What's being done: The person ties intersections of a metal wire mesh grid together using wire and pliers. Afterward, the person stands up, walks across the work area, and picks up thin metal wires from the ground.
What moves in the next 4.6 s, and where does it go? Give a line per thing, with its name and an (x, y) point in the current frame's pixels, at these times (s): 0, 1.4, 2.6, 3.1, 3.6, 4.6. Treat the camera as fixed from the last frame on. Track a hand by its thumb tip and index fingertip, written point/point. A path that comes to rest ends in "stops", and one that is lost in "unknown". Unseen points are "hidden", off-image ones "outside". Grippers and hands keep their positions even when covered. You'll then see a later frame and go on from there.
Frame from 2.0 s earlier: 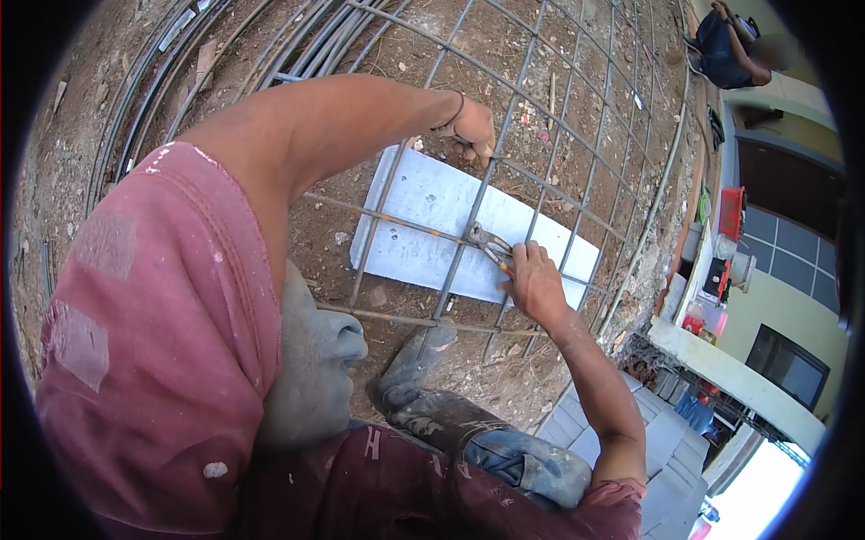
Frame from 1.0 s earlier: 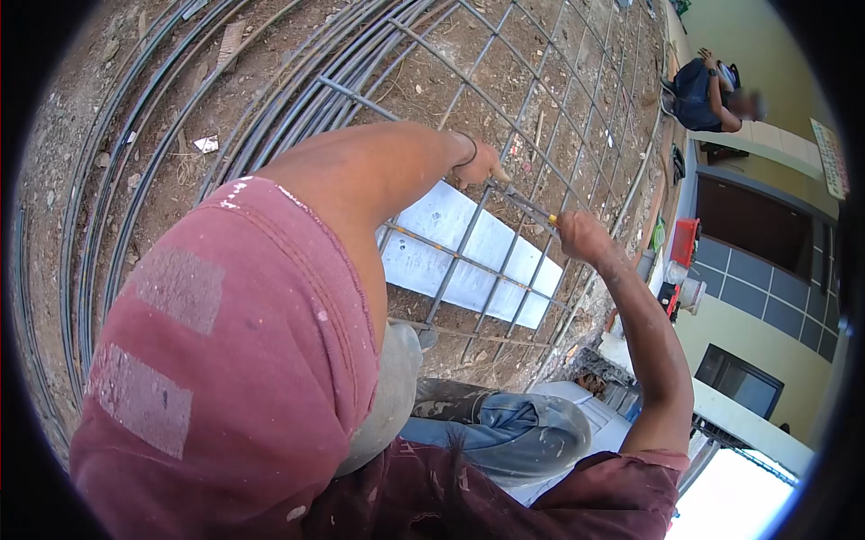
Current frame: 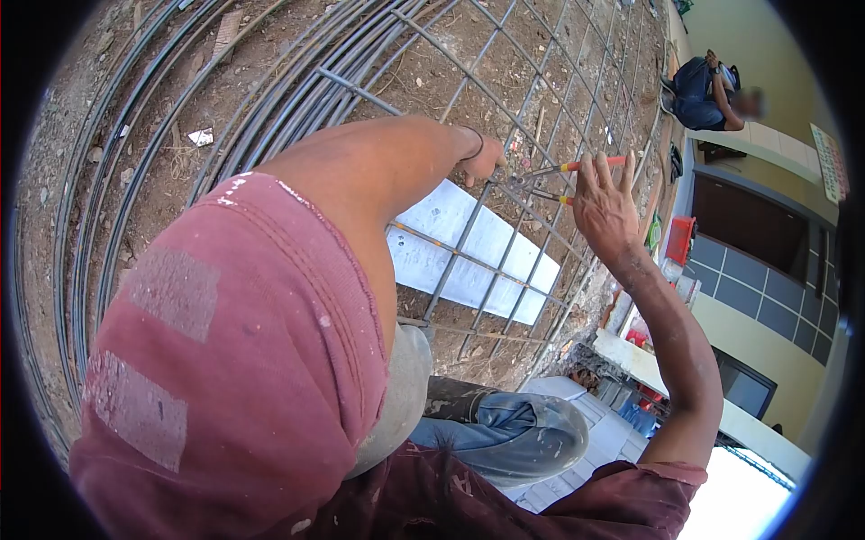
pliers with orange and yellow handles: (558, 182) (544, 182) (546, 197) (549, 191) (545, 204) (540, 210)
left hand: (473, 163)/(500, 163) (483, 166)/(501, 160) (483, 186)/(475, 172) (483, 172)/(482, 169) (476, 175)/(482, 160) (472, 182)/(488, 157)
right hand: (578, 194)/(588, 177) (564, 189)/(568, 173) (564, 199)/(570, 195) (569, 187)/(576, 189) (559, 207)/(562, 201) (551, 210)/(567, 221)

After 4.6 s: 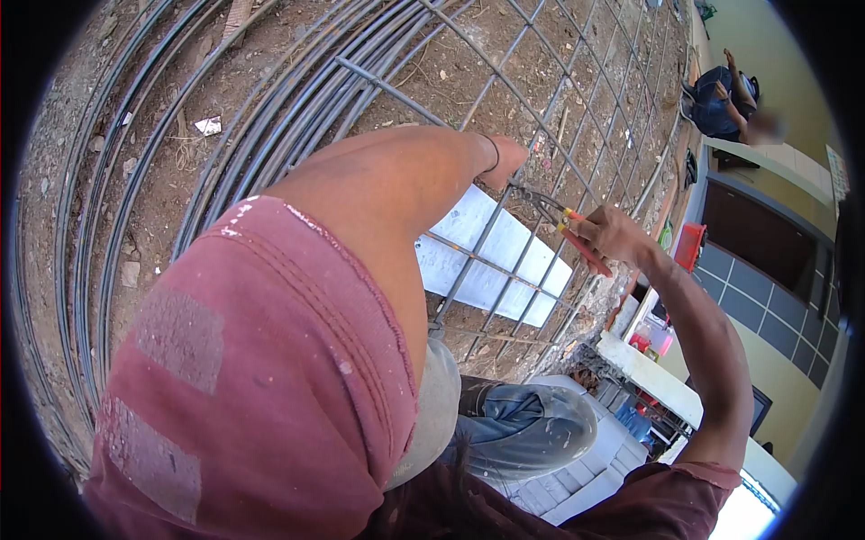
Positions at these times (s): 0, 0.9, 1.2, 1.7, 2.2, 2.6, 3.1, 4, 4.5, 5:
pliers with orange and yellow handles: (562, 220) (560, 223) (567, 193) (560, 223) (568, 195) (568, 197) (567, 212) (491, 242) (533, 251) (541, 244)
left hand: (494, 184)/(511, 158) (489, 189)/(509, 159) (496, 195)/(519, 153) (538, 121)/(529, 121) (544, 126)/(531, 127) (543, 120)/(530, 123) (548, 107)/(527, 110) (536, 152)/(526, 152) (515, 176)/(526, 167) (504, 184)/(512, 170)
right hand: (574, 222)/(588, 233) (573, 218)/(578, 252) (579, 207)/(592, 190) (569, 220)/(575, 250) (587, 202)/(599, 205) (582, 200)/(594, 186) (573, 210)/(584, 236) (485, 235)/(480, 259) (528, 264)/(520, 263) (545, 255)/(531, 251)

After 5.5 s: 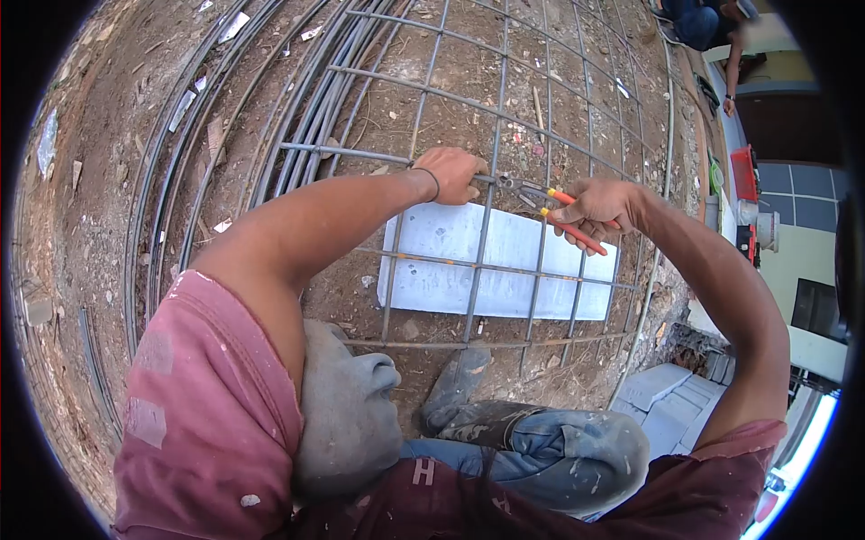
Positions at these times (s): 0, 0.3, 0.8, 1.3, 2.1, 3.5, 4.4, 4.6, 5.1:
pliers with orange and yellow handles: (549, 204) (550, 196) (548, 181) (526, 233) (546, 212) (528, 229) (556, 171) (549, 167) (550, 166)
left hand: (474, 189)/(479, 173) (471, 188)/(478, 172) (470, 187)/(476, 166) (468, 182)/(480, 159) (466, 185)/(469, 158) (458, 185)/(459, 172) stops
right hand: (551, 212)/(560, 224) (561, 219)/(573, 215) (561, 183)/(585, 183) (520, 235)/(509, 252) (545, 218)/(552, 231) (515, 250)/(525, 249) (574, 167)/(567, 140) (568, 158)/(562, 134) (562, 156)/(566, 142)

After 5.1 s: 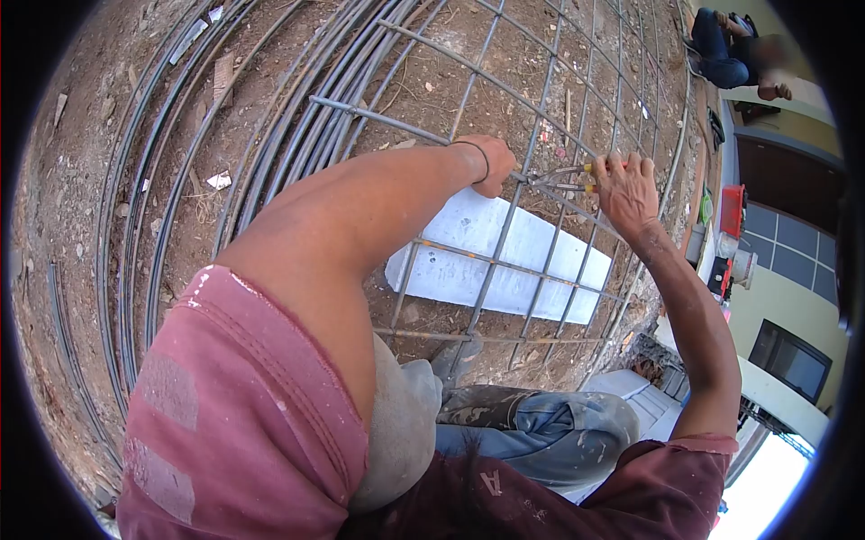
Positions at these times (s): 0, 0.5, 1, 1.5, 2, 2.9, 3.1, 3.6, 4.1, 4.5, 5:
pliers with orange and yellow handles: (582, 178) (582, 177) (561, 220) (600, 243) (553, 294) (530, 279) stops
short piece of thin tie wire: hidden hidden hidden hidden (543, 235) (567, 222) (552, 201) (574, 157) (545, 128) (548, 125) (551, 121)
left hand: (492, 183)/(489, 168) (491, 183)/(486, 172) (488, 182)/(487, 172) (505, 170)/(525, 150) (546, 231)/(538, 243) (580, 187)/(578, 203) (556, 166)/(557, 177) (508, 124)/(502, 120) (540, 123)/(538, 113) (540, 129)/(534, 112) (538, 135)/(540, 115)
right hand: (600, 175)/(607, 163) (604, 180)/(607, 172) (546, 241)/(572, 248) (599, 266)/(601, 286) (578, 326)/(533, 299) (569, 237)/(559, 234) (560, 223)/(554, 221) (576, 166)/(575, 171) (554, 132)/(552, 136) (555, 136)/(556, 139) (559, 125)/(559, 134)

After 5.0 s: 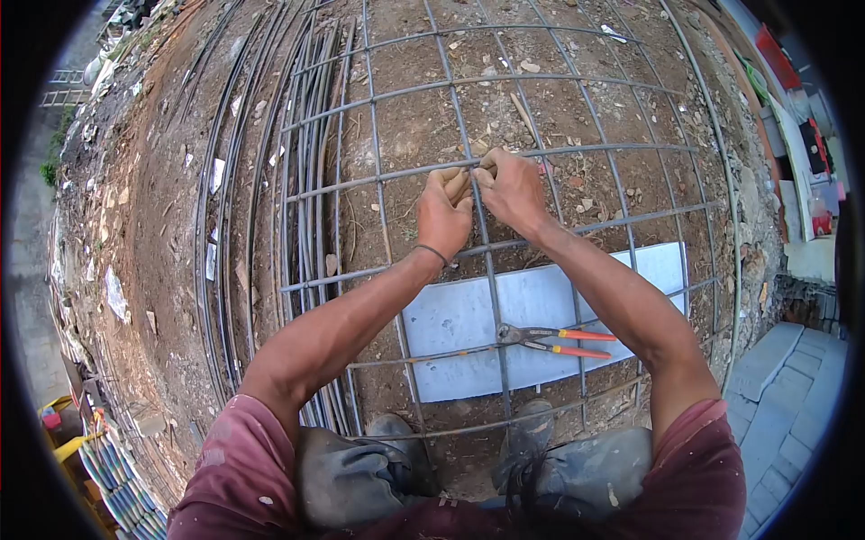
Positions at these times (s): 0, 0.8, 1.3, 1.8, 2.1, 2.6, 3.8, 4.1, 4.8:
left hand: (471, 191)/(461, 168) (484, 144)/(481, 144) (487, 147)/(473, 162) (481, 148)/(476, 162) (476, 149)/(471, 166) (465, 154)/(450, 156) (467, 170)/(462, 162) stops
right hand: (480, 165)/(490, 173) (482, 163)/(488, 158) (484, 161)/(489, 155) (484, 160)/(490, 156) (484, 160)/(491, 157) (482, 158)/(489, 155) (467, 154)/(483, 154) (479, 147)/(475, 160) (468, 171)/(471, 151)

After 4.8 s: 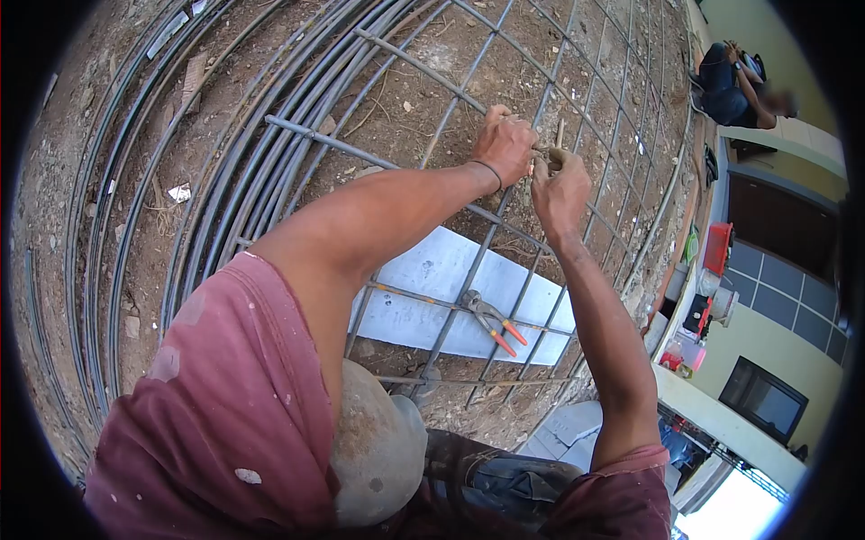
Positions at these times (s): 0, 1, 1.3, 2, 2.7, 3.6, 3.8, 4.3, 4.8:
pliers with orange and yellow handles: (496, 324) (496, 324) (496, 324) (502, 328) (597, 171) (585, 154) (582, 151) (588, 177) (585, 185)
left hand: (532, 149)/(528, 146) (526, 144)/(528, 130) (523, 144)/(527, 125) (512, 237)/(520, 186) (483, 251)/(496, 215) (484, 250)/(488, 218) (484, 250)/(489, 218) (494, 248)/(494, 214) (498, 249)/(491, 217)
right hand: (538, 159)/(551, 149) (542, 152)/(543, 150) (539, 137)/(539, 152) (501, 349)/(517, 334) (619, 183)/(615, 178) (620, 158)/(614, 157) (614, 156)/(615, 157) (603, 185)/(607, 185) (594, 212)/(604, 209)

